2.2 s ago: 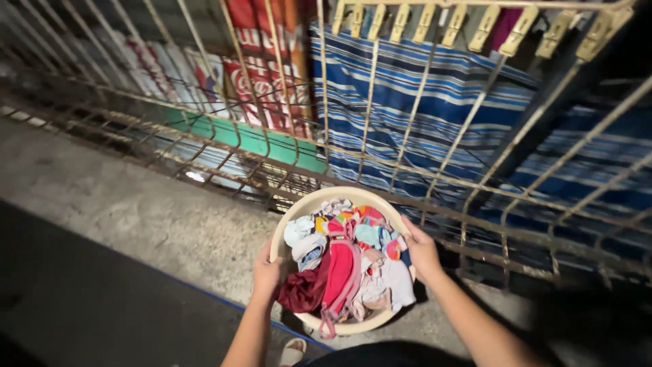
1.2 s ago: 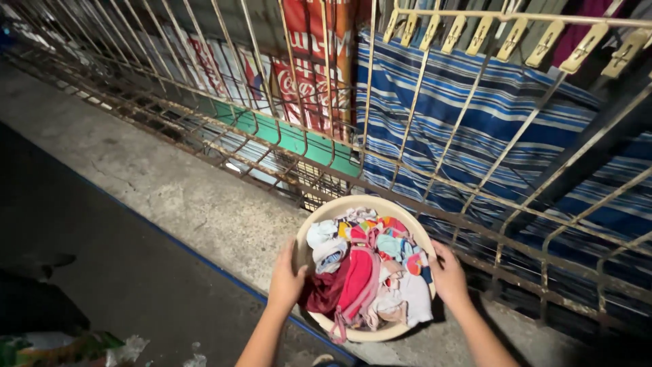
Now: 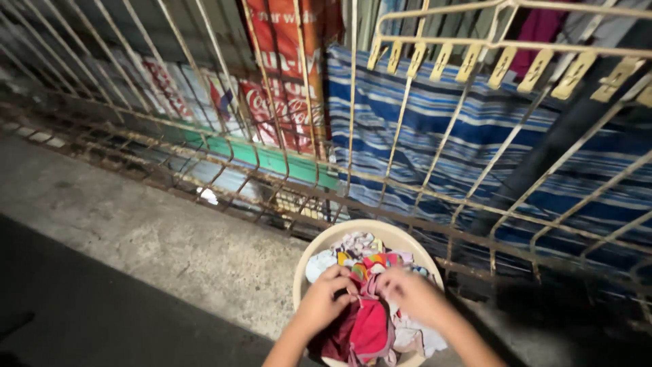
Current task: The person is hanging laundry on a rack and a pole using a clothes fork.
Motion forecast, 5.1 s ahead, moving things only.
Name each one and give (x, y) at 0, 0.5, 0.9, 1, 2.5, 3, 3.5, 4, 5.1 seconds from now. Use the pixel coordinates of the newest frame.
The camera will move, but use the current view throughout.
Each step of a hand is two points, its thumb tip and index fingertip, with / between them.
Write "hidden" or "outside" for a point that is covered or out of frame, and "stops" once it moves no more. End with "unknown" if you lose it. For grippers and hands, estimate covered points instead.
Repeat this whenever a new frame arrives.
beige clip hanger: (491, 45) (491, 45) (491, 45) (491, 45) (491, 45) (491, 45) (491, 45) (491, 45) (488, 69)
yellow underwear: hidden hidden (364, 266) (366, 261) (391, 264) (360, 255) (384, 260) (405, 254) (359, 150)
left hand: (353, 300)/(352, 290) (352, 332)/(355, 327) (352, 274)/(349, 251) (367, 269)/(361, 244) (317, 236)/(328, 233) (290, 234)/(283, 234) (327, 242)/(346, 226) (350, 211)/(352, 209) (350, 93)/(348, 97)
right hand: (388, 288)/(384, 284) (370, 252)/(371, 253) (373, 257)/(376, 255) (368, 244)/(371, 245) (428, 220)/(420, 229) (425, 242)/(430, 244) (421, 261)/(420, 237) (393, 215)/(388, 207) (362, 66)/(369, 73)

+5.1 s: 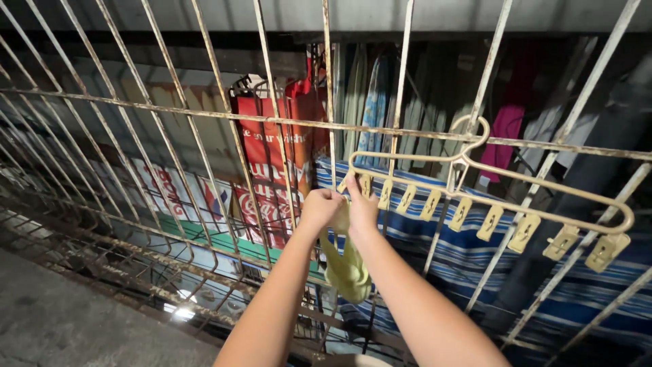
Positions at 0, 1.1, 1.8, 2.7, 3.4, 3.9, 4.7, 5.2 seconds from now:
beige clip hanger: (451, 192) (454, 193) (456, 201) (494, 176) stops
yellow underwear: (346, 263) (329, 265) (341, 301) (446, 283) stops
pale pink floral underwear: hidden hidden hidden hidden outside (387, 357) (384, 336) (387, 344)
left hand: (341, 197)/(340, 200) (339, 197)/(335, 195) (302, 315)/(306, 295) (338, 333)/(348, 317) outside/(372, 351) outside (322, 335)/(308, 330) (332, 355)/(334, 320)
right hand: (350, 177)/(357, 181) (355, 192)/(349, 189) (365, 237)/(371, 227) (386, 360)/(383, 352) (363, 346)/(365, 342) (376, 338)/(379, 322) (459, 327)/(437, 304) (470, 345)/(456, 319)

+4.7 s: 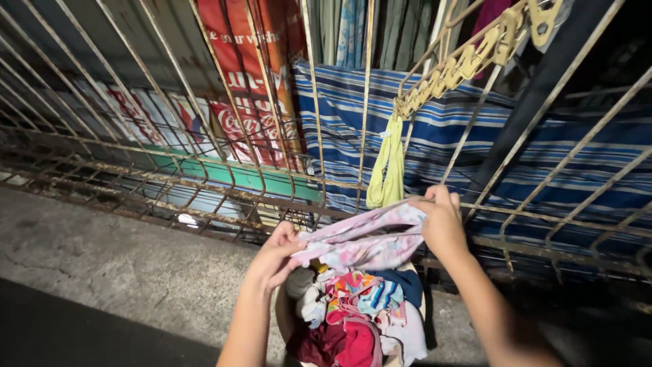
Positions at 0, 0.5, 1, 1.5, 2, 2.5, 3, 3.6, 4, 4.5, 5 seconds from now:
beige clip hanger: (448, 63) (448, 63) (448, 63) (448, 63) (448, 63) (448, 63) (479, 77) (437, 85) (420, 79) (428, 76) (434, 73)
pale pink floral underwear: (362, 236) (370, 242) (377, 237) (441, 243) (561, 274) outside outside (571, 301) (525, 281) (572, 301) (526, 287)
left hand: (303, 243)/(289, 241) (316, 260)/(315, 230) (332, 238)/(334, 193) (386, 211)/(380, 203) (502, 186)/(501, 193) (562, 128)/(566, 134) (556, 120)/(567, 119) (507, 177)/(511, 180) (482, 161)/(480, 159) (454, 191)/(460, 175) (420, 234)/(433, 209)
right hand: (430, 219)/(410, 203) (440, 234)/(428, 214) (415, 270)/(397, 259) (425, 203)/(422, 196) (509, 192)/(499, 176) (581, 74)/outside (641, 38)/(620, 60) (554, 143)/(528, 140) (513, 147)/(494, 153) (494, 156)/(491, 153) (479, 184)/(483, 164)

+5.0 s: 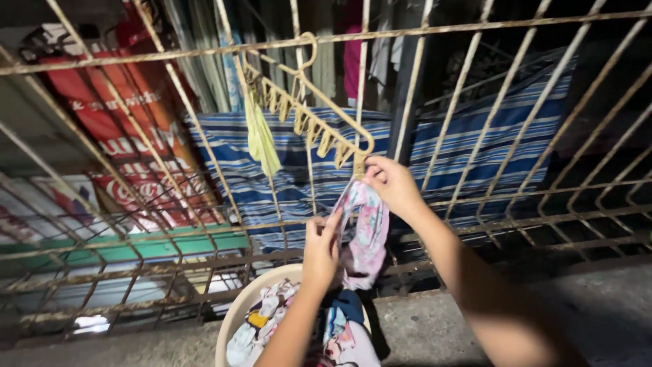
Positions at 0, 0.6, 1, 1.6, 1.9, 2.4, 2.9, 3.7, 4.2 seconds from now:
beige clip hanger: (298, 104) (295, 111) (295, 111) (295, 111) (301, 115) (303, 97) (286, 106) (280, 97) (280, 97)
pale pink floral underwear: (362, 234) (346, 168) stops
cream underwear: hidden (323, 269) (324, 266) (291, 271) (248, 240) (253, 277) (281, 325) (279, 319) (298, 290)
left hand: (335, 236)/(337, 212) (249, 323)/(248, 306) (269, 334)/(268, 312) (284, 254)/(286, 249) (256, 219)/(256, 219) (262, 264)/(262, 258) (296, 324)/(295, 316) (290, 289)/(295, 286) (265, 297)/(263, 289)
right hand: (365, 182)/(363, 165) (332, 314)/(327, 298) (333, 275)/(330, 271) (299, 176)/(311, 166) (327, 120)/(327, 113) (340, 76)/(353, 67) (319, 100)/(323, 101) (294, 215)/(287, 207) (315, 247)/(314, 245)

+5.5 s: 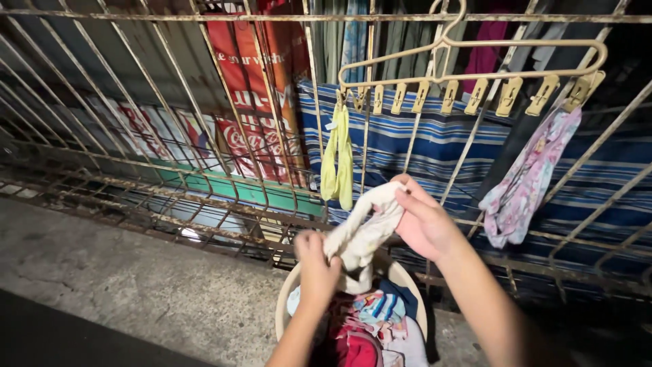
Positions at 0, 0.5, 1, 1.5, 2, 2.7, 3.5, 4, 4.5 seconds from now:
beige clip hanger: (436, 79) (436, 79) (436, 79) (436, 79) (436, 79) (436, 79) (436, 79) (456, 106) (451, 110)
cream underwear: (364, 236) (345, 258) (370, 254) (366, 254) (379, 251) (393, 269) (367, 265) (344, 194) (328, 201)
left hand: (338, 258)/(327, 240) (288, 237)/(302, 231) (297, 277)/(290, 257) (317, 275)/(304, 237) (316, 232)/(319, 205) (338, 203)/(339, 200) (367, 197)/(369, 202) (348, 152)/(346, 155) (336, 139)/(337, 138)
right hand: (400, 191)/(394, 185) (398, 246)/(389, 244) (449, 227)/(438, 222) (436, 250)/(423, 229) (446, 250)/(445, 256) (427, 268)/(427, 244) (368, 192)/(366, 194) (347, 130)/(354, 126) (368, 120)/(350, 124)

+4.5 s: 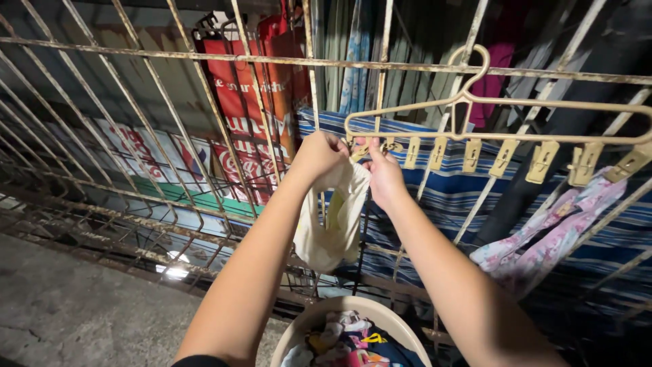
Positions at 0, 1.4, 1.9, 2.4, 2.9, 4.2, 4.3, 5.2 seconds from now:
cream underwear: (332, 216) (362, 231) (384, 203) stops
blue striped garment: (387, 335) (387, 335) (387, 335) (387, 335) (381, 312) hidden hidden hidden
bright pink and white underwear: hidden hidden hidden hidden hidden (341, 352) (340, 347) (321, 315)
left hand: (344, 154)/(345, 154) (327, 278)/(343, 252) (324, 278)/(327, 266) (314, 365)/(322, 322) (320, 342)/(319, 308) (350, 345)/(343, 335) (342, 341)/(335, 339) (326, 250)/(332, 246)
right hand: (377, 137)/(359, 141) (376, 216)/(399, 180) (400, 343)/(397, 323) (417, 342)/(417, 323) (414, 331)/(403, 317) (368, 322)/(358, 302) (359, 320)/(350, 308) (354, 323)/(347, 287)

